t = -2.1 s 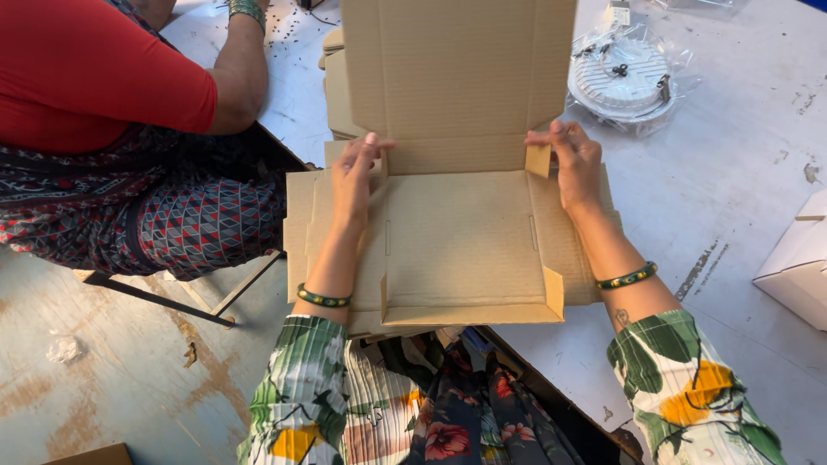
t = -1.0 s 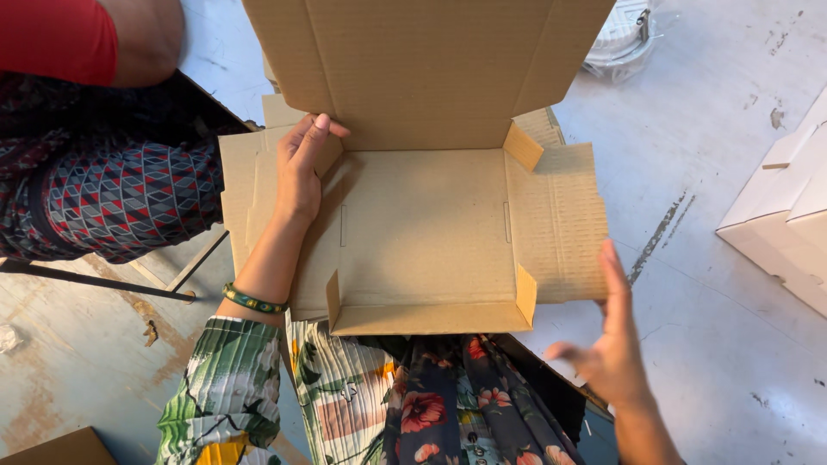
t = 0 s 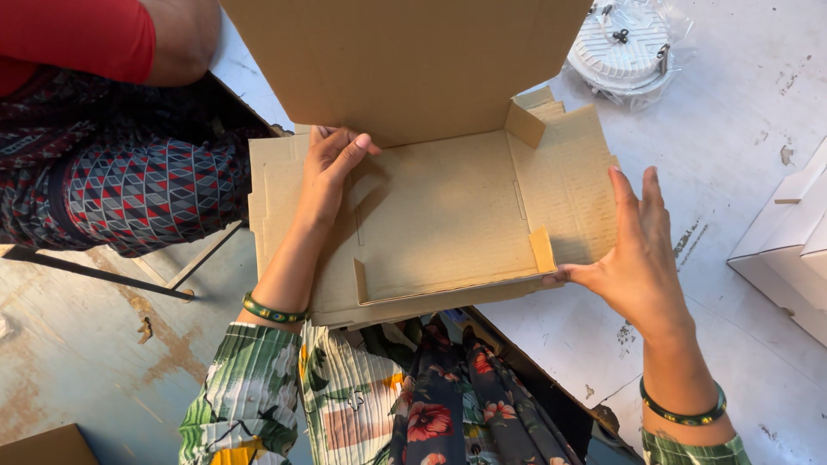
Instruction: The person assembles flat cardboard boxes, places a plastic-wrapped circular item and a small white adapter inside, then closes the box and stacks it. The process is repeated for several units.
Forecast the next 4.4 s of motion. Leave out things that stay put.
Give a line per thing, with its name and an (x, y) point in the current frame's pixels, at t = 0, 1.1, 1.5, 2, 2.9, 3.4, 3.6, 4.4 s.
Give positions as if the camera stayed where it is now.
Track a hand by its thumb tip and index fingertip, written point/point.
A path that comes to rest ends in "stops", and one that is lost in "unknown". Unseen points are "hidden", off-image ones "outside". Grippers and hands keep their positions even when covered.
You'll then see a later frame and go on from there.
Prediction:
folding cardboard box: (433, 155) (425, 151) (426, 154) (430, 139) (452, 140) (445, 134) (442, 143) (487, 134)
left hand: (364, 139)/(371, 155) (360, 136)/(381, 138) (371, 139)/(385, 140) (380, 143)/(384, 110) (440, 198)/(413, 130) (409, 176)/(391, 126) (370, 150)/(388, 118) (336, 176)/(319, 149)
right hand: (550, 278)/(616, 166) (501, 214)/(495, 171) (498, 197)/(517, 153) (508, 173)/(529, 117) (534, 129)/(554, 101) (537, 169)/(554, 126) (533, 191)/(550, 150) (564, 218)/(577, 172)

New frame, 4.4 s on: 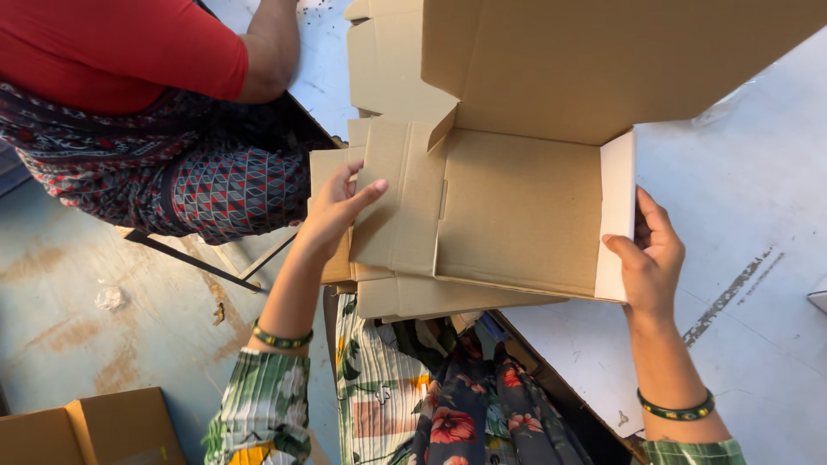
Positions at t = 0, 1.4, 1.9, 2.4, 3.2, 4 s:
folding cardboard box: (530, 149) (538, 147) (541, 144) (533, 149) (458, 183) (465, 183)
left hand: (383, 184)/(372, 160) (458, 142)/(428, 117) (436, 141)/(432, 125) (421, 170)/(430, 130) (407, 161)/(389, 137) (407, 165)/(394, 148)
right hand: (609, 237)/(626, 190) (562, 210)/(599, 160) (560, 216)/(603, 164) (557, 220)/(598, 167) (600, 193)/(597, 184) (679, 108)/(681, 113)

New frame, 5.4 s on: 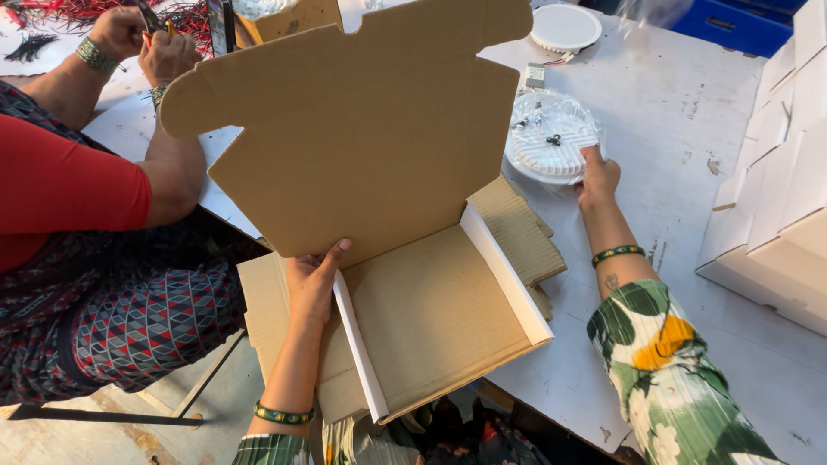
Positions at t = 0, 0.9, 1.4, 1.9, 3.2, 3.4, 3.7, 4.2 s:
folding cardboard box: (401, 245) (406, 212) (409, 221) (408, 219) (416, 205) (410, 202) (413, 209) (411, 212)
plastic-wrapped round white light: (552, 137) (431, 293) (426, 314) stops
small white adapter: (534, 78) (473, 176) (432, 242) (432, 242) (434, 225) (423, 218) (404, 245) (402, 246)
left hand: (344, 242)/(330, 227) (321, 225)/(322, 207) (319, 228)/(320, 209) (322, 225)/(321, 208) (337, 217)/(343, 213) (336, 218)/(343, 217) (334, 216)/(343, 219) (317, 280)/(306, 274)
right hand: (582, 127)/(578, 137) (473, 281)/(478, 249) (490, 299)/(484, 263) (472, 250)/(459, 222) (464, 223)/(451, 202) (456, 204)/(443, 188) (436, 245)/(426, 226) (514, 198)/(510, 177)

